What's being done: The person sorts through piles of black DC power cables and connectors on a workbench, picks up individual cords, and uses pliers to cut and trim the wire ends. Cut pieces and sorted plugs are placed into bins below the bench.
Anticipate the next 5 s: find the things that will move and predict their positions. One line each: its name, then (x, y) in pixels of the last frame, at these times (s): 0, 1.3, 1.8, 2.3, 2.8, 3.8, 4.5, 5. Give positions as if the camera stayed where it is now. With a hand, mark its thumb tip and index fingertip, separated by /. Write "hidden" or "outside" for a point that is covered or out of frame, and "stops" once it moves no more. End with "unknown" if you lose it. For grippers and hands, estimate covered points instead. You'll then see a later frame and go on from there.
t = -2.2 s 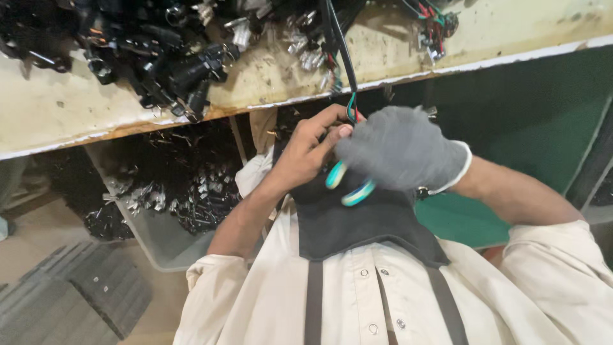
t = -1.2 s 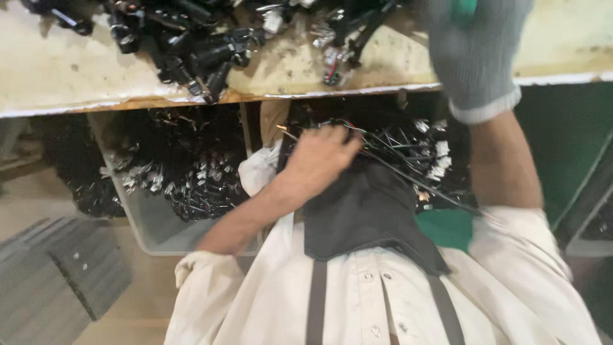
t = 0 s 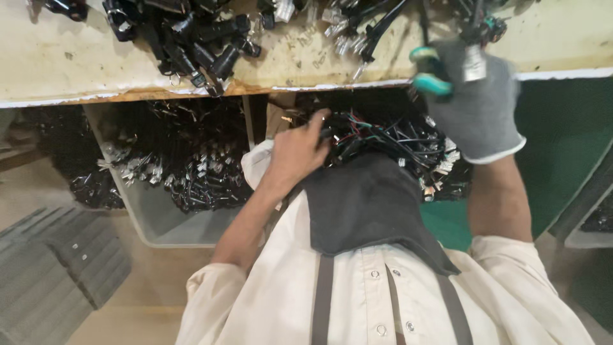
teal-handled pliers: (431, 71) (392, 146) (507, 72) hidden hidden (437, 55) (428, 59) (413, 175)
black ignition switch: (321, 125) (361, 113) (368, 130) (362, 162) hidden hidden hidden hidden
black cable with colored wires: (474, 29) (397, 53) (396, 59) (440, 124) hidden hidden hidden hidden
black ignition switch: hidden hidden hidden hidden (219, 69) hidden (369, 152) (363, 134)
left hand: (318, 136)/(314, 110) (374, 115)/(385, 102) (381, 141)/(381, 114) (351, 168)/(367, 158) (240, 65)/(218, 40) (374, 188)/(399, 182) (364, 167)/(384, 155) (365, 133)/(378, 123)
right hand: (426, 73)/(434, 57) (394, 105)/(394, 88) (406, 84)/(415, 77) unknown

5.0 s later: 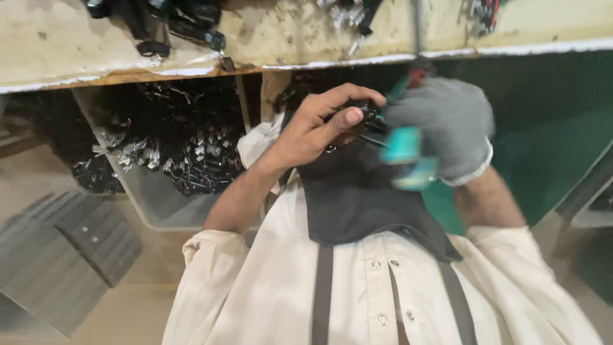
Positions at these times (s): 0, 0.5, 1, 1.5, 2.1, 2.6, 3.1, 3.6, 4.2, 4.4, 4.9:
teal-handled pliers: (407, 156) (541, 150) outside (422, 57) (462, 125) (374, 163) (525, 121) (469, 83) (407, 40) (398, 52) (371, 50)
black ignition switch: (356, 113) (357, 125) (340, 121) hidden hidden hidden hidden hidden hidden hidden hidden
black cable with colored wires: (418, 34) (363, 45) (434, 162) hidden hidden hidden hidden hidden hidden hidden hidden
black ignition switch: hidden hidden hidden hidden (353, 108) (351, 113) (357, 124) (387, 158) hidden hidden hidden
black cable with colored wires: hidden hidden hidden outside (394, 34) (380, 41) (378, 39) (393, 47) hidden hidden hidden
black ignition switch: hidden hidden hidden hidden hidden hidden hidden hidden (174, 32) (196, 58) (338, 106)
black cable with colored wires: hidden hidden hidden hidden (330, 25) (330, 25) (330, 25) (330, 25) (330, 16) (343, 15) (324, 18)
left hand: (358, 112)/(372, 101) (365, 136)/(372, 114) (347, 152)/(367, 122) outside (358, 120)/(367, 94) (368, 118)/(373, 99) (368, 132)/(374, 111) (390, 160)/(411, 105) (186, 63)/(183, 31) (212, 67)/(190, 44) (348, 128)/(345, 100)
right hand: (388, 120)/(396, 116) (409, 118)/(407, 109) (516, 18)/outside (416, 50)/(434, 35) (394, 125)/(407, 117) (370, 129)/(373, 123) (396, 89)/(399, 90) (399, 7)/outside (417, 35)/(424, 9) (408, 47)/(427, 23) (396, 53)/(407, 15)

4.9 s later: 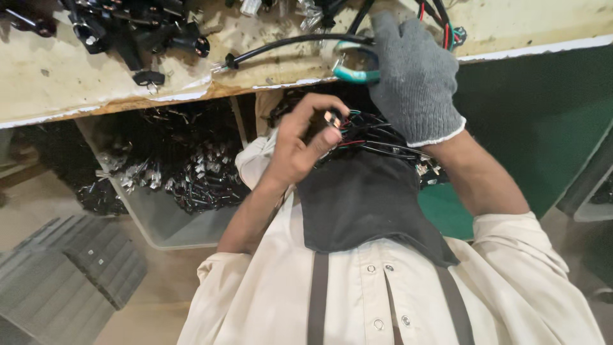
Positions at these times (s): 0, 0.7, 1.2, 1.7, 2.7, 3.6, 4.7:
teal-handled pliers: (356, 63) (384, 136) (492, 56) (388, 31) (362, 172) hidden (462, 143)
black ignition switch: (328, 119) (335, 122) (348, 153) hidden hidden hidden hidden
black cable with colored wires: (306, 38) (288, 52) (296, 118) hidden hidden hidden hidden
black ignition switch: hidden hidden hidden (142, 43) (352, 122) (355, 150) hidden
black cable with colored wires: hidden hidden hidden hidden (359, 41) (410, 109) hidden
black ignition switch: hidden hidden hidden hidden (213, 43) (213, 43) (360, 129)
left hand: (338, 139)/(334, 112) (347, 133)/(350, 109) (366, 162)/(375, 119) (180, 71)/(167, 36) (363, 141)/(370, 106) (356, 167)/(375, 127) (365, 136)/(378, 111)
right hand: (380, 64)/(387, 29) (359, 124)/(367, 113) (391, 86)/(395, 75) (404, 37)/(412, 16) (369, 148)/(374, 143) (373, 7)/outside (404, 123)/(415, 117)

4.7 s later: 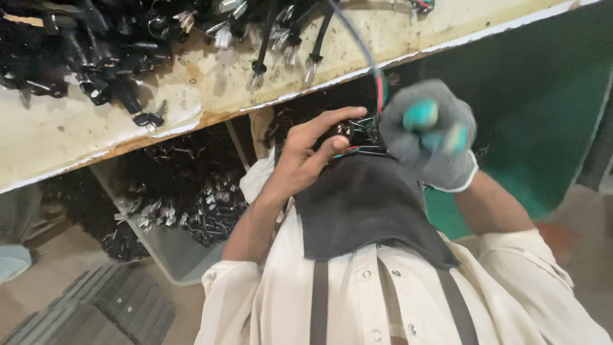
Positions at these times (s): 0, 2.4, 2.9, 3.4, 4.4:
teal-handled pliers: (434, 127) outside outside outside (355, 72)
black ignition switch: hidden (166, 68) (170, 84) (175, 94) (315, 70)
left hand: (345, 138)/(354, 113) (185, 75)/(180, 56) (187, 82)/(178, 64) (194, 94)/(170, 72) (337, 71)/(330, 50)
right hand: (375, 118)/(386, 111) outside unknown

